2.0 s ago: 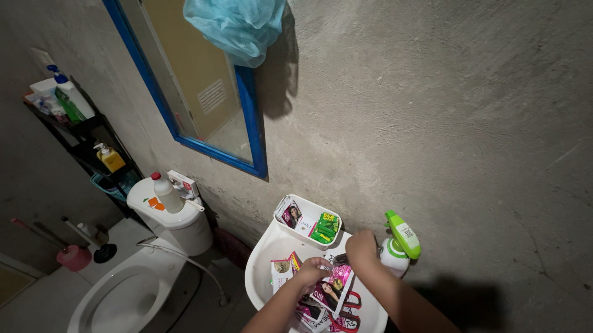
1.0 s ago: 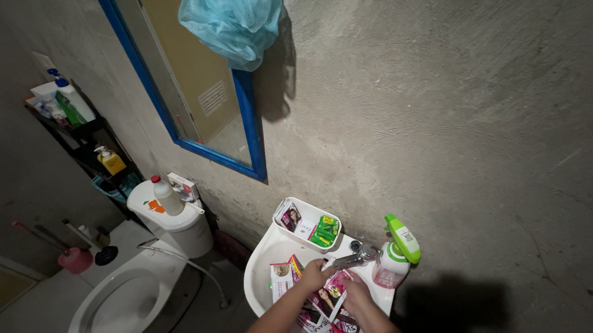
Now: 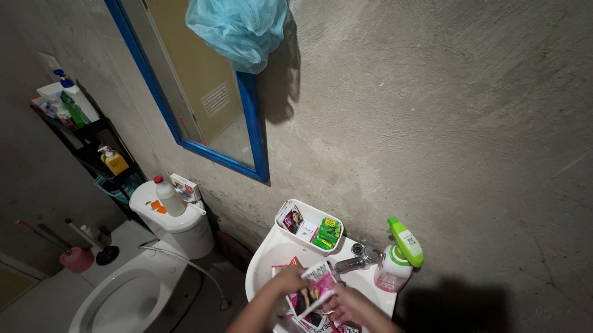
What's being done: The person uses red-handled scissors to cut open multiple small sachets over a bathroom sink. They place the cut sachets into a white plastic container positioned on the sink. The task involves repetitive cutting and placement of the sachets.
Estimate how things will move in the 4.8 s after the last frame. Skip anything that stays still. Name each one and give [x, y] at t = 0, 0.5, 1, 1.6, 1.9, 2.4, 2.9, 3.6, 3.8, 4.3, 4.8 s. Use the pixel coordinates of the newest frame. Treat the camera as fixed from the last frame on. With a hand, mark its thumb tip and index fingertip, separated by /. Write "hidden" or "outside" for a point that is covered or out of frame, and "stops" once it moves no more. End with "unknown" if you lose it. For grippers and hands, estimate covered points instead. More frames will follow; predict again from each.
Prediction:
red-handled scissors: [344, 318] [344, 318] [344, 318] [338, 311] [335, 308] [353, 310] [349, 306] stops
pink and white Cream Silk sachet: [312, 290] [303, 287] [306, 285] [304, 282] [306, 280] [295, 273] [307, 278] [309, 279] [309, 279] [310, 278] [317, 282]
left hand: [315, 285]/[310, 281] [306, 283]/[304, 278] [306, 283]/[308, 267] [298, 287]/[303, 266] [299, 283]/[305, 261] [288, 275]/[292, 250] [300, 281]/[306, 256] [304, 281]/[309, 256] [303, 281]/[310, 257] [303, 282]/[310, 256] [310, 287]/[319, 259]
right hand: [329, 282]/[325, 292] [355, 255]/[356, 245] [358, 247]/[358, 245] [345, 313]/[341, 306] [338, 329]/[332, 308] [354, 323]/[345, 311] [348, 318]/[337, 310] [349, 311]/[338, 307] [349, 316]/[338, 306] [347, 312]/[339, 310] [345, 315]/[333, 309]

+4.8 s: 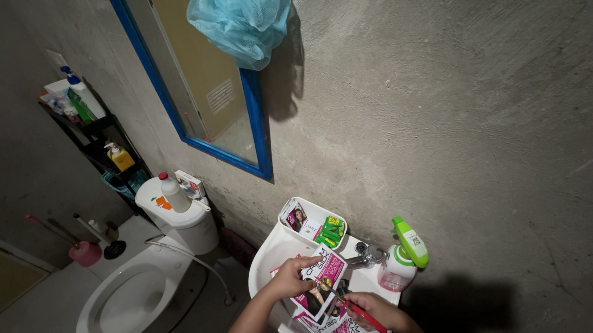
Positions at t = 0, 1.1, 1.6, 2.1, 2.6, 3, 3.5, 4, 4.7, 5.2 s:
red-handled scissors: [350, 306] [347, 302] [350, 303] [348, 303] [347, 302] [344, 304] [343, 302] [341, 301] [346, 305] [330, 301]
pink and white Cream Silk sachet: [321, 282] [322, 283] [322, 280] [322, 285] [324, 288] [324, 290] [325, 290] [324, 291] [316, 285] [307, 281]
left hand: [313, 286]/[322, 258] [318, 287]/[327, 259] [311, 282]/[325, 261] [311, 286]/[326, 263] [314, 290]/[331, 266] [315, 292]/[332, 268] [315, 294]/[333, 268] [313, 296]/[332, 268] [305, 296]/[320, 261] [294, 289]/[308, 261]
right hand: [349, 315]/[337, 308] [346, 310]/[337, 306] [346, 305]/[343, 308] [346, 301]/[345, 297] [343, 309]/[343, 302] [345, 316]/[343, 305] [342, 302]/[338, 304] [342, 297]/[340, 306] [351, 319]/[350, 312] [347, 320]/[337, 311]

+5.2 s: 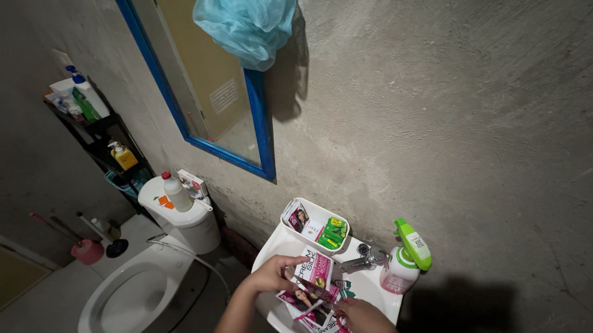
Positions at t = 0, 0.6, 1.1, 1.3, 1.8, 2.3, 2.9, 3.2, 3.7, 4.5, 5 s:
red-handled scissors: [330, 303] [363, 315] stops
pink and white Cream Silk sachet: [307, 282] [321, 284] [328, 287] [330, 284] [330, 279] [305, 212] [305, 213] [307, 216] [295, 218] stops
pink and white Cream Silk sachet: hidden [314, 316] [314, 316] [314, 316] [314, 316] [306, 301] [312, 294] [310, 295] [305, 300] [312, 304] [316, 291]
left hand: [294, 290]/[308, 262] [303, 286]/[310, 251] [317, 274]/[312, 253] [327, 287]/[327, 271] [325, 270]/[321, 267] [305, 205]/[296, 204] [296, 206]/[296, 198] [297, 210]/[298, 199] [313, 265]/[311, 258] [303, 305]/[298, 297] [314, 282]/[304, 263]
right hand: [347, 321]/[337, 311] [339, 287]/[332, 278] [327, 293]/[331, 272] [332, 291]/[335, 272] [341, 273]/[338, 264] [322, 298]/[321, 284] [318, 303]/[317, 294] [319, 303]/[318, 293] [323, 330]/[322, 317] [327, 318]/[331, 315] [323, 301]/[322, 298]

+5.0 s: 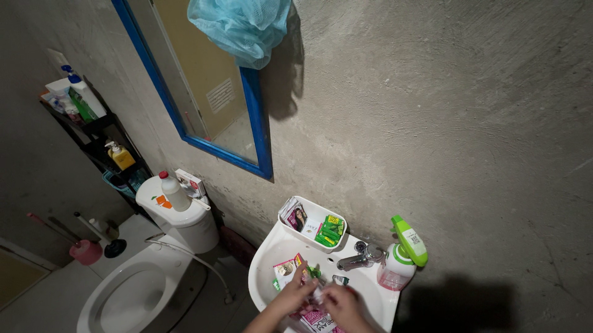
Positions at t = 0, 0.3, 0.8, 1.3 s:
left hand: [314, 281]/[304, 262] [305, 282]/[306, 259] [306, 280]/[309, 274] [302, 296]/[308, 287]
right hand: [323, 299]/[322, 296] [319, 306]/[316, 294] [336, 288]/[334, 281] [339, 285]/[333, 281]

